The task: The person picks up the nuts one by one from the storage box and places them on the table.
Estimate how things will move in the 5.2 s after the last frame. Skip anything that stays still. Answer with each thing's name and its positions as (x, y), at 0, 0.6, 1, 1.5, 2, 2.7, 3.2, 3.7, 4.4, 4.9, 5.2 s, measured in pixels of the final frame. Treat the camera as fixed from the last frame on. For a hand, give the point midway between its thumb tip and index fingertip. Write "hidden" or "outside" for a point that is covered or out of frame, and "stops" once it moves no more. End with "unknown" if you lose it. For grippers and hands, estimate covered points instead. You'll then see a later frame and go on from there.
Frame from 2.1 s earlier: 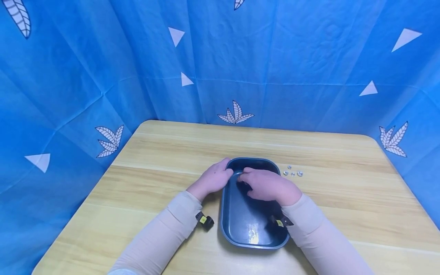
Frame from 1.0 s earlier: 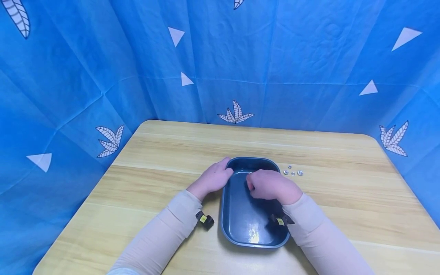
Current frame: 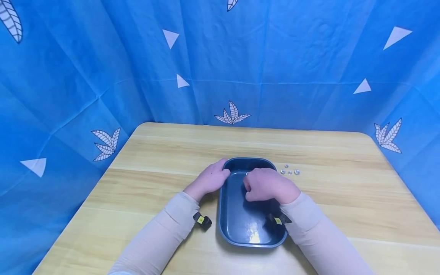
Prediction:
right hand: (250, 195) (250, 191) (252, 189) (255, 185) (258, 179) (261, 172) (267, 167) (268, 165) (265, 167) (270, 163) (275, 162)

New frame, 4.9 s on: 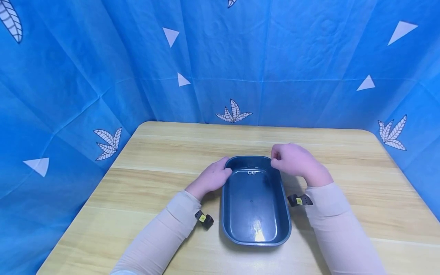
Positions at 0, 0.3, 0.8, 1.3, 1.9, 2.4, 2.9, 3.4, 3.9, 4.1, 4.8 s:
right hand: (272, 162) (277, 161) (277, 166) (277, 166) (276, 161) (276, 157) (275, 156) (264, 159) (259, 164) (258, 166) (248, 175)

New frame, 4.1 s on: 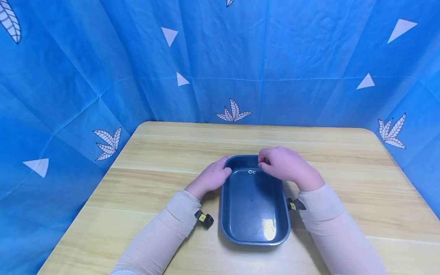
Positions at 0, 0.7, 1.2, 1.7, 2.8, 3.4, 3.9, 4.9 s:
small silver nut: (250, 172) (250, 172) (250, 177) (252, 182) hidden hidden hidden hidden
right hand: (257, 165) (247, 175) (246, 180) (251, 183) (250, 175) (256, 167) (261, 163) (273, 157)

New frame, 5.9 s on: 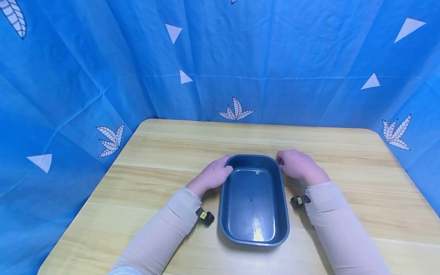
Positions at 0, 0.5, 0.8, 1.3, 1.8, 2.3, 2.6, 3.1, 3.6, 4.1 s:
right hand: (277, 164) (279, 159) (281, 153) (277, 148) (268, 154) (258, 163) (256, 166) (251, 172) (244, 169) (247, 173)

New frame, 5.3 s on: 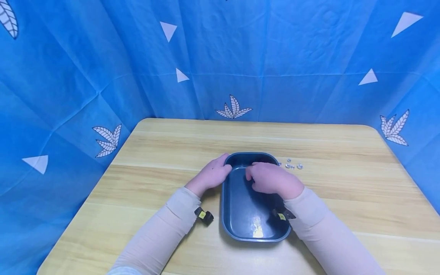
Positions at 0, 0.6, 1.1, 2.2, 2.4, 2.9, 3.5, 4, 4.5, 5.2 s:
right hand: (249, 183) (250, 185) (253, 187) (248, 185) (247, 186) (246, 186) (248, 184) (249, 183) (253, 180) (266, 171)

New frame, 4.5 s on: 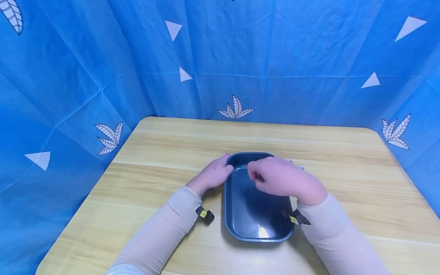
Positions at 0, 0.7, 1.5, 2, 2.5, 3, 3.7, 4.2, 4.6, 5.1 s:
right hand: (256, 180) (269, 171) (283, 161) (286, 161) (286, 162) (281, 165) (282, 164) (285, 170) stops

